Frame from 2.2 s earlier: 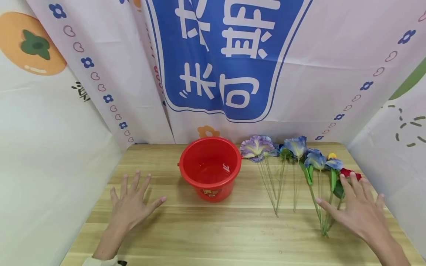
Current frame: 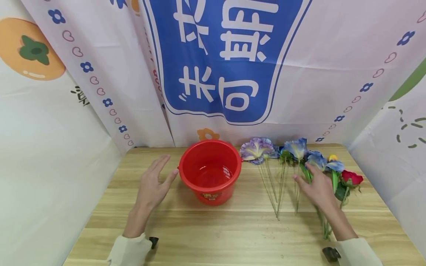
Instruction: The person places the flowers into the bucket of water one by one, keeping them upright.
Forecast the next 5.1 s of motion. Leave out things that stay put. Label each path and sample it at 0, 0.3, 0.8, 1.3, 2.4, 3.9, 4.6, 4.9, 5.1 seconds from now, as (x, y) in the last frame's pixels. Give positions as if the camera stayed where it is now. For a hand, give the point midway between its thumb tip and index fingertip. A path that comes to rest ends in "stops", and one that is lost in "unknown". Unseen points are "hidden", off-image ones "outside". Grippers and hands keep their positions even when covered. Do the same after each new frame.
blue iris flower: (296, 149) (296, 149) (296, 149) (295, 149) (287, 122) (239, 96) (215, 111) (208, 117) (205, 120)
right hand: (294, 168) (293, 168) (293, 170) (291, 171) (278, 150) (230, 128) (210, 140) (204, 144) (203, 147)

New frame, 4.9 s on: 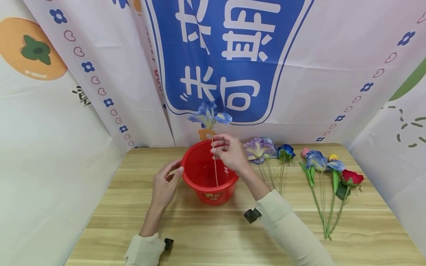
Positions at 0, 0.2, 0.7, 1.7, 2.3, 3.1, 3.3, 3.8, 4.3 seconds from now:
blue iris flower: (210, 117) (206, 120) (201, 128) (207, 132) stops
right hand: (206, 144) (204, 147) (201, 152) (219, 147) (247, 149) (278, 157) (281, 160) (283, 165) (280, 169)

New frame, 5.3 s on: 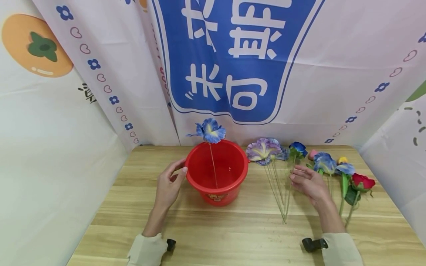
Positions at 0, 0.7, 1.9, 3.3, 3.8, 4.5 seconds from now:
dark blue rose: (298, 151) (297, 136) (280, 105) (253, 94) (239, 110) (225, 118)
right hand: (286, 170) (284, 160) (263, 137) (236, 127) (228, 139) (219, 146)

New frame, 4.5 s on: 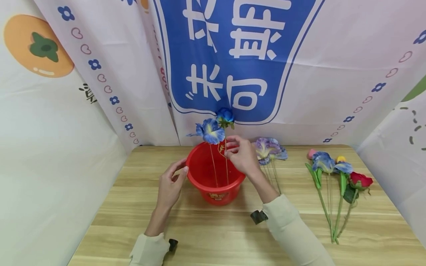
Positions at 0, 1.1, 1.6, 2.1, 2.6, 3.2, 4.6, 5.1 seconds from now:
dark blue rose: (225, 118) (231, 131) stops
purple iris flower: (266, 149) (266, 149) (266, 149) (266, 149) (266, 149) (266, 149) (270, 133) (270, 113)
right hand: (220, 146) (253, 149) (264, 156) (267, 162) (267, 167) (266, 171) (267, 162) (261, 147)

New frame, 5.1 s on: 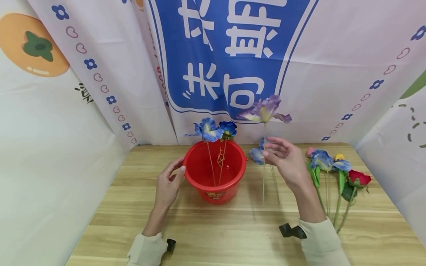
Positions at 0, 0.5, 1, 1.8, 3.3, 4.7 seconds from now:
purple iris flower: (265, 112) (245, 92) (235, 84) (226, 102) (214, 122) (214, 122)
blue iris flower: (260, 153) (260, 153) (260, 153) (260, 153) (260, 153) (268, 152)
right hand: (258, 145) (239, 130) (229, 121) (220, 134) (248, 143) (268, 164)

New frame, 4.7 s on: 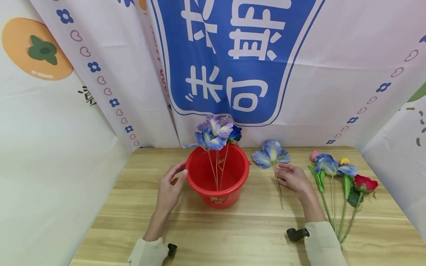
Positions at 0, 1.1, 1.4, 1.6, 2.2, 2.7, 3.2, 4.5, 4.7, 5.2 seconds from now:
blue iris flower: (272, 155) (275, 139) (271, 133) (269, 124) (249, 101) (220, 108) (212, 114) (209, 130) stops
right hand: (271, 167) (269, 160) (264, 156) (260, 149) (239, 132) (219, 137) (213, 139) (213, 151) (218, 151) (249, 152)

